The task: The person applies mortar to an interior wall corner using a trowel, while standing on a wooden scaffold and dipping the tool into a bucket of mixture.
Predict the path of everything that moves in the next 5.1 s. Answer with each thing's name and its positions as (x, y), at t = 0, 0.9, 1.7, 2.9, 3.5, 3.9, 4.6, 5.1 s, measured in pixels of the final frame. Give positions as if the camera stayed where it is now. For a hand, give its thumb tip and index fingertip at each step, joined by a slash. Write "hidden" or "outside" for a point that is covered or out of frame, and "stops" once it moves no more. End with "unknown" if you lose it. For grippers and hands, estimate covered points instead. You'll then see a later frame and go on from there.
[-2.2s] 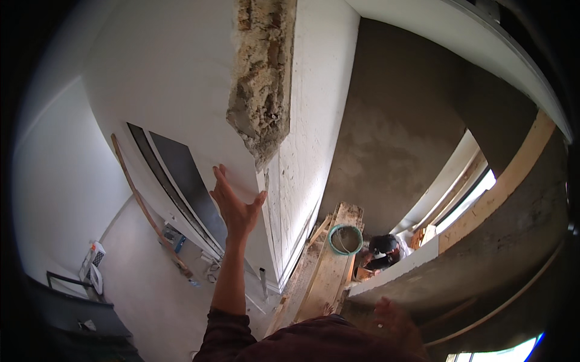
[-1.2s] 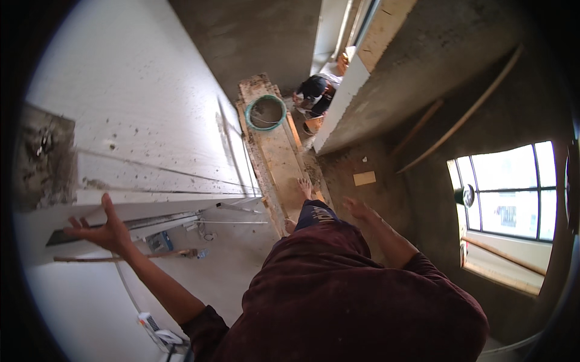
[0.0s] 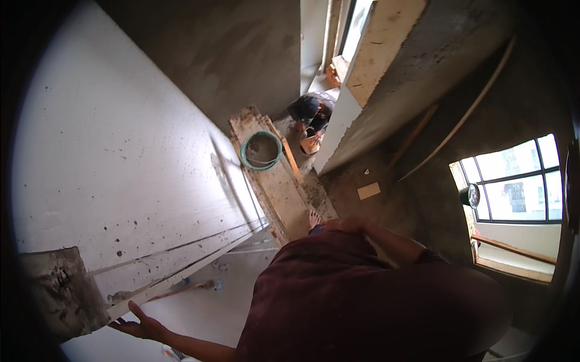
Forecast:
left hand: (126, 302)/(105, 318) (271, 209)/(266, 208) (269, 167)/(269, 188) (271, 196)/(266, 203) (281, 220)/(272, 231) (302, 216)/(297, 218) (300, 197)/(298, 196) (288, 179)/(290, 177)
right hand: (329, 222)/(326, 226) (366, 183)/(344, 181) (335, 220)/(337, 225) (300, 223)/(295, 226) (313, 224)/(315, 215) (321, 217)/(321, 211) (321, 201)/(323, 199) (319, 182)/(318, 180)

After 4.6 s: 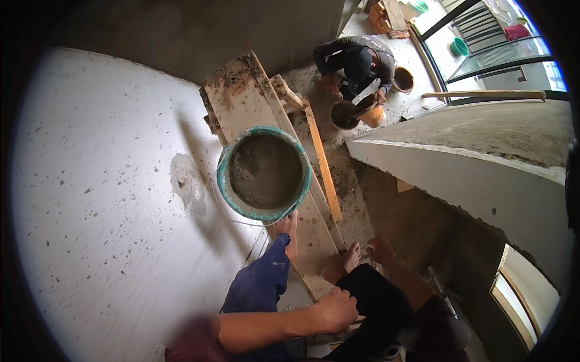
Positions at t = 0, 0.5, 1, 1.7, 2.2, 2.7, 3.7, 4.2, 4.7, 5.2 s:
left hand: (346, 329)/(342, 318) (325, 276)/(329, 263) (337, 245)/(343, 224) (315, 108)/(307, 100) (302, 111)/(299, 99) (302, 111)/(299, 97) (298, 100)/(298, 84) (307, 103)/(307, 87) (300, 96)/(288, 92) (308, 112)/(300, 93)
right hand: (366, 248)/(368, 242) (367, 213)/(365, 203) (362, 197)/(357, 184) (377, 185)/(374, 170) (392, 213)/(388, 208) (384, 185)/(382, 173) (382, 182)/(383, 169) (388, 184)/(387, 171) stops

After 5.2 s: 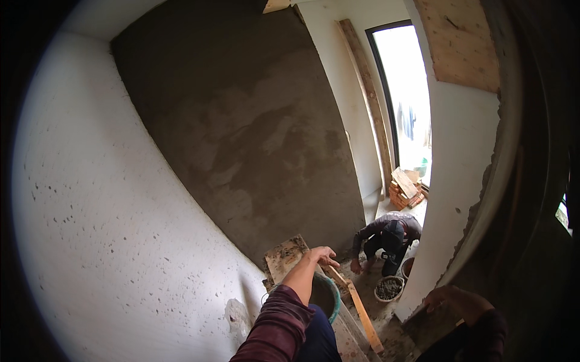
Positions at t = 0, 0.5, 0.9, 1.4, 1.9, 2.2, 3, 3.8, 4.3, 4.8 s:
wooden-handled trowel: hidden hidden hidden hidden hidden hidden hidden (388, 247) (388, 247) (312, 264)
left hand: (336, 267)/(330, 258) (317, 265)/(316, 261) (323, 260)/(324, 260) (322, 269)/(325, 259) (322, 270)/(324, 260) (322, 267)/(324, 255) (319, 268)/(322, 253) (358, 259)/(362, 249) (328, 233)/(324, 226) (316, 270)/(316, 258)
right hand: (428, 314)/(425, 308) (414, 314)/(412, 307) (420, 312)/(424, 306) (418, 312)/(423, 306) (416, 312)/(421, 307) (420, 313)/(418, 305) (425, 314)/(422, 306) (443, 317)/(439, 310) (441, 319)/(438, 317) (454, 334)/(454, 336)

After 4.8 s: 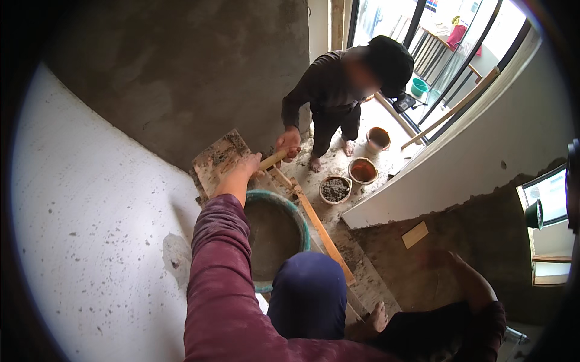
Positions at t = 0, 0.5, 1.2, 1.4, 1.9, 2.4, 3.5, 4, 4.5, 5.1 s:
teal bucket of mortar: (265, 237) (265, 237) (265, 237) (265, 237) (265, 237) (254, 245) (268, 255) (300, 275) stops
wooden-handled trowel: (254, 168) (230, 164) (282, 181) (307, 196) (315, 204) (285, 223) (422, 355) (324, 279) (346, 274) (337, 301)
left hand: (261, 176)/(258, 160) (234, 169)/(236, 159) (305, 188)/(316, 186) (334, 211)/(338, 212) (177, 236)/(166, 212) (197, 257)/(209, 250) (254, 272)/(258, 276) (266, 313)/(260, 312) outside outside
right hand: (420, 265)/(420, 266) (406, 272)/(404, 268) (410, 238)/(400, 217) (363, 242)/(350, 228) (343, 233)/(335, 215) (329, 250)/(313, 233) outside (328, 291)/(337, 295) (350, 293)/(357, 287) (338, 316)/(339, 326)

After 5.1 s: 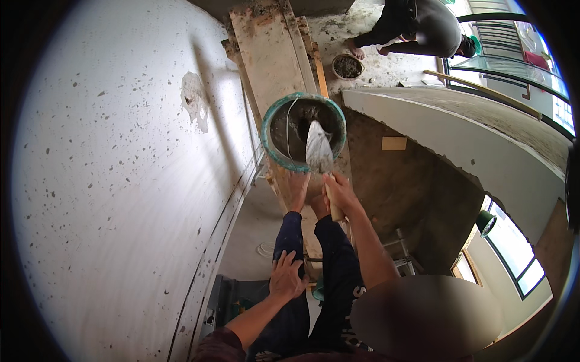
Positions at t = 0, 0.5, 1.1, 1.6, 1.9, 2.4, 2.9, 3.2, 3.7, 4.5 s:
wooden-handled trowel: (322, 161) (329, 154) (341, 160) (315, 149) (333, 164) (410, 279) (480, 313) (488, 338) (507, 346) (564, 238)
left hand: (306, 277)/(300, 261) (305, 273)/(299, 257) (304, 270)/(299, 255) (297, 274)/(294, 261) (299, 266)/(297, 253) (340, 233)/(335, 209) unknown
right hand: (326, 173)/(322, 181) (325, 164)/(330, 162) (337, 177)/(343, 173) (318, 175)/(320, 169) (332, 199)/(338, 184) (384, 312)/(383, 300) (456, 333)/(463, 321) (484, 342)/(487, 336) (511, 341)/(511, 338) (549, 248)/(555, 242)

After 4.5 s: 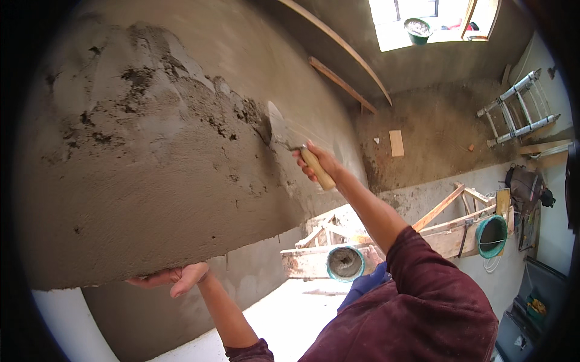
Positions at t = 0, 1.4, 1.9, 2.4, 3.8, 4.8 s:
wooden-handled trowel: (284, 138) (298, 201) (287, 178) (231, 124) (293, 150) (305, 188)
left hand: (173, 300)/(124, 274) (160, 299)/(118, 278) (162, 294)/(117, 275) (165, 290)/(121, 273) (166, 283)/(125, 265) (165, 270)/(127, 265)
right hand: (307, 143)/(297, 153) (311, 206)/(312, 220) (300, 183)/(304, 198) (244, 140)/(243, 158) (309, 155)/(306, 173) (317, 184)/(317, 199)

